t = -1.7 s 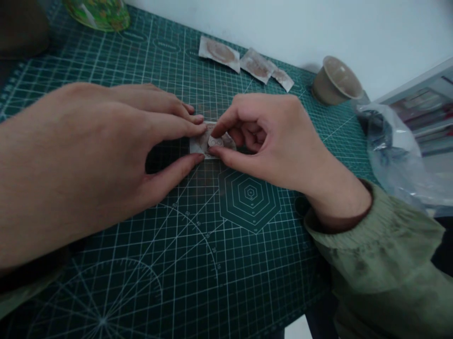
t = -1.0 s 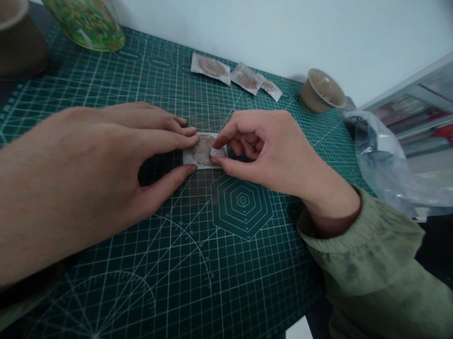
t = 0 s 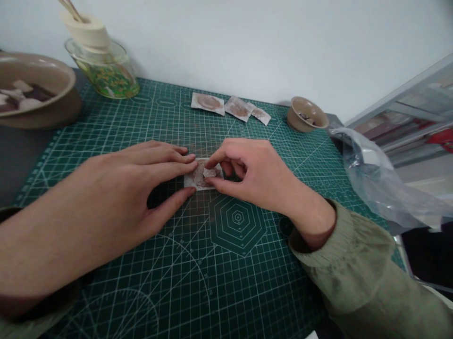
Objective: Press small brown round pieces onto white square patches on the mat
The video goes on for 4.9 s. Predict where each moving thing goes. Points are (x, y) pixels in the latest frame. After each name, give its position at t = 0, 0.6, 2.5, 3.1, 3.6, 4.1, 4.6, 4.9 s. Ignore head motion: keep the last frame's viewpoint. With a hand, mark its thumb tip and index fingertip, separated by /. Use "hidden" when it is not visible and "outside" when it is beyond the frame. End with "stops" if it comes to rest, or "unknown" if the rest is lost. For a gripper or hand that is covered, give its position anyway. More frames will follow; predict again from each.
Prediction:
small brown round piece with a pale face: (210, 173) (207, 182) (210, 172) (210, 172) (210, 172) (214, 171) (215, 167) (214, 167)

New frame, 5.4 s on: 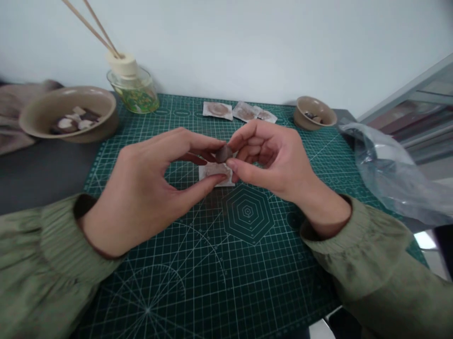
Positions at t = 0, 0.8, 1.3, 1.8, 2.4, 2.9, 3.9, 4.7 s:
small brown round piece with a pale face: (223, 153) (229, 164) (229, 165) (227, 164) (226, 164) (229, 159) (228, 164) (222, 165)
left hand: (224, 173)/(227, 151) (217, 155)/(226, 138) (220, 154)/(226, 141) (220, 154)/(223, 144) (220, 154)/(225, 141) (210, 169)/(217, 153) (204, 186)/(211, 165) (201, 185)/(209, 166)
right hand: (213, 179)/(229, 153) (221, 182)/(231, 137) (220, 183)/(231, 137) (219, 183)/(229, 140) (219, 183)/(230, 139) (225, 164)/(227, 148) (215, 179)/(221, 172) (213, 177)/(218, 174)

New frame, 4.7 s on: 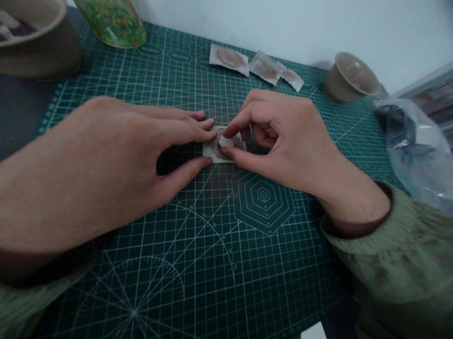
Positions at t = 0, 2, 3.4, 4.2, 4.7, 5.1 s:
small brown round piece with a pale face: (225, 142) (231, 142) (232, 148) (226, 148) (235, 138) (224, 149)
left hand: (207, 157)/(216, 134) (218, 160)/(227, 114) (221, 148)/(220, 135) (220, 147)/(220, 136) (219, 152)/(219, 139) (219, 150)/(221, 136)

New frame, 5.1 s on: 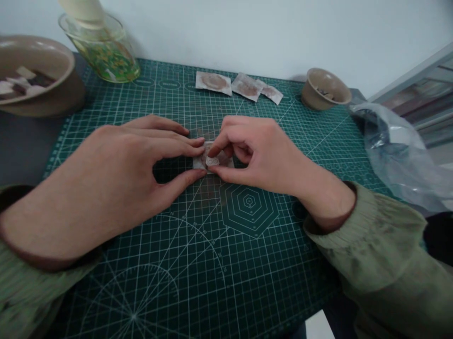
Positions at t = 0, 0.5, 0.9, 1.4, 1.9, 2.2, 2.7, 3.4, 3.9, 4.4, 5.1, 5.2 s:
small brown round piece with a pale face: (212, 162) (223, 151) (212, 159) (225, 155) (213, 147) (213, 146) (213, 145) (229, 141) (218, 155) (218, 154) (213, 158) (222, 155)
left hand: (205, 165)/(208, 150) (205, 168)/(207, 154) (206, 167)/(207, 152) (206, 169)/(209, 152) (208, 151)/(206, 148) (205, 148)/(207, 141) (207, 147)/(205, 142) (199, 160)/(206, 147) (202, 169)/(207, 156) (200, 166)/(204, 153) (201, 165)/(202, 155) (202, 166)/(200, 156)
right hand: (215, 165)/(217, 163) (217, 156)/(221, 155) (216, 163)/(218, 159) (215, 164)/(221, 156) (211, 183)/(212, 132) (210, 182)/(217, 138) (216, 185)/(219, 134) (214, 161)/(220, 141) (215, 163)/(217, 155) (213, 162)/(219, 156) (214, 162)/(218, 160) (215, 159)/(219, 158)

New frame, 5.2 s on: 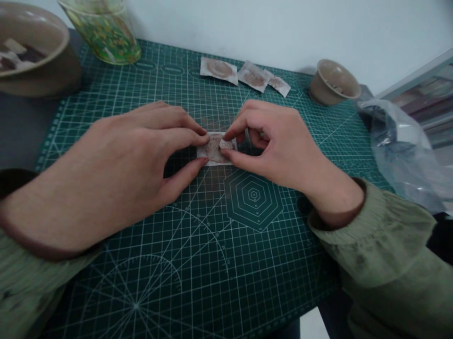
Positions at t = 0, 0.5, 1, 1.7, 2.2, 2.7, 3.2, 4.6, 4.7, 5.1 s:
small brown round piece with a pale face: (225, 145) (219, 152) (216, 141) (214, 153) (218, 141) (231, 144) (219, 152) (220, 124) stops
left hand: (205, 155)/(202, 145) (202, 155)/(206, 144) (205, 155)/(204, 145) (201, 154)/(204, 144) (202, 155)/(207, 147) (202, 156)/(205, 149) (204, 157)/(207, 148) (214, 131)/(211, 128) (217, 135)/(212, 125) (210, 129)/(212, 120)
right hand: (217, 149)/(222, 148) (217, 155)/(220, 153) (217, 149)/(221, 149) (213, 159)/(217, 156) (218, 150)/(222, 148) (217, 150)/(223, 148) (215, 156)/(220, 154) (215, 160)/(227, 119) (215, 161)/(231, 116) (216, 162)/(232, 110)

